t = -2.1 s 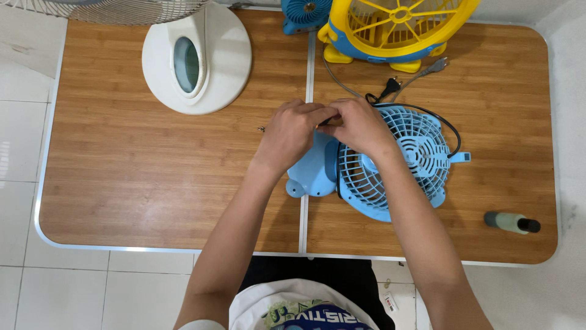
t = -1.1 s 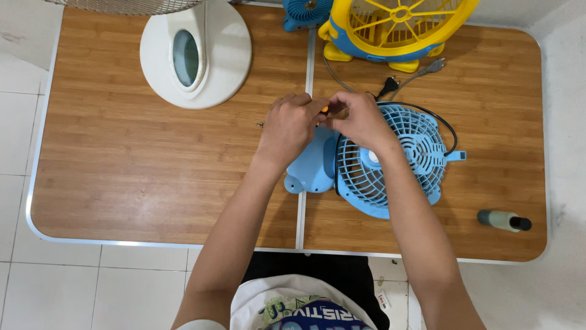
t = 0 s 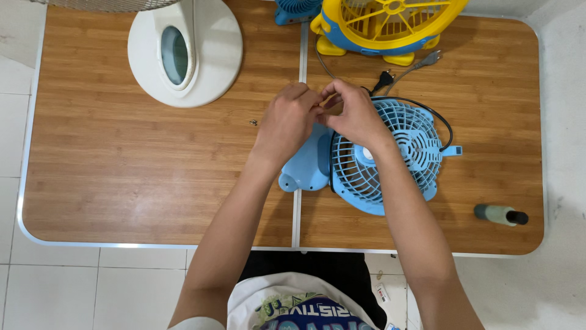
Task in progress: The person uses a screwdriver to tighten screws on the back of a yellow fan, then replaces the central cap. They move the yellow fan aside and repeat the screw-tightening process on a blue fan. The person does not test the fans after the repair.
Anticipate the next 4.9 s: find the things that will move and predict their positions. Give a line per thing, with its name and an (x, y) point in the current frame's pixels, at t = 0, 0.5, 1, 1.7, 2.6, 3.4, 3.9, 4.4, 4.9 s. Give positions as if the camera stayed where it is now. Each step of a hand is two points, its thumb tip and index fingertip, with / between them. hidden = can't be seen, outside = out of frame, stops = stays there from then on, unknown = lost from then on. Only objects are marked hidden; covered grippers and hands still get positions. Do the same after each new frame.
left hand: (315, 110)/(317, 102) (328, 110)/(312, 101) (314, 110)/(322, 98) (321, 103)/(310, 100) (320, 109)/(313, 102) (315, 111)/(321, 98) (320, 106)/(318, 97) (324, 113)/(315, 103) (314, 110)/(327, 98)

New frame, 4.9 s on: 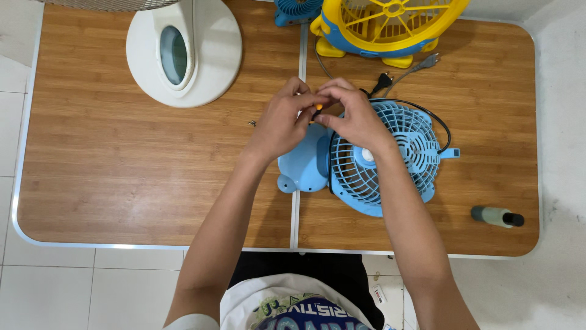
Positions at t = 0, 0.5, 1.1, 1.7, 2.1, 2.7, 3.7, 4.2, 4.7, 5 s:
left hand: (315, 110)/(328, 98) (325, 114)/(314, 102) (322, 115)/(318, 100) (320, 110)/(326, 96) (327, 104)/(317, 98) (327, 112)/(309, 101) (325, 111)/(317, 95) (323, 114)/(309, 100) (313, 112)/(321, 93) (319, 113)/(311, 99)
right hand: (317, 122)/(314, 99) (318, 118)/(319, 101) (315, 125)/(318, 99) (316, 123)/(315, 98) (318, 119)/(318, 99) (315, 125)/(321, 99) (316, 118)/(318, 102) (318, 122)/(321, 100) (324, 113)/(316, 101) (326, 110)/(318, 93)

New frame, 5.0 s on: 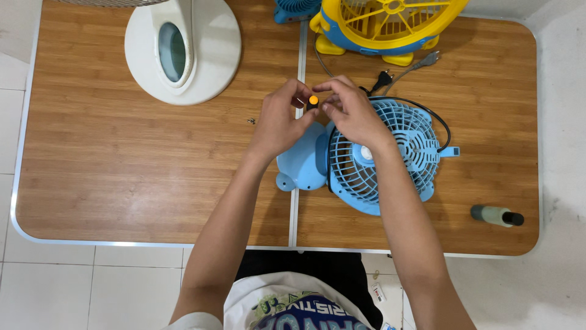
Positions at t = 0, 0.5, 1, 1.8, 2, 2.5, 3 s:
left hand: (317, 111)/(308, 97) (318, 107)/(305, 94) (320, 110)/(311, 95) (316, 113)/(315, 96) (318, 111)/(314, 96) (316, 108)/(313, 93) (304, 95)/(296, 79)
right hand: (324, 108)/(316, 90) (322, 111)/(317, 93) (318, 120)/(318, 103) (322, 114)/(318, 98) (322, 114)/(318, 97) (324, 117)/(317, 101) (322, 119)/(317, 111)

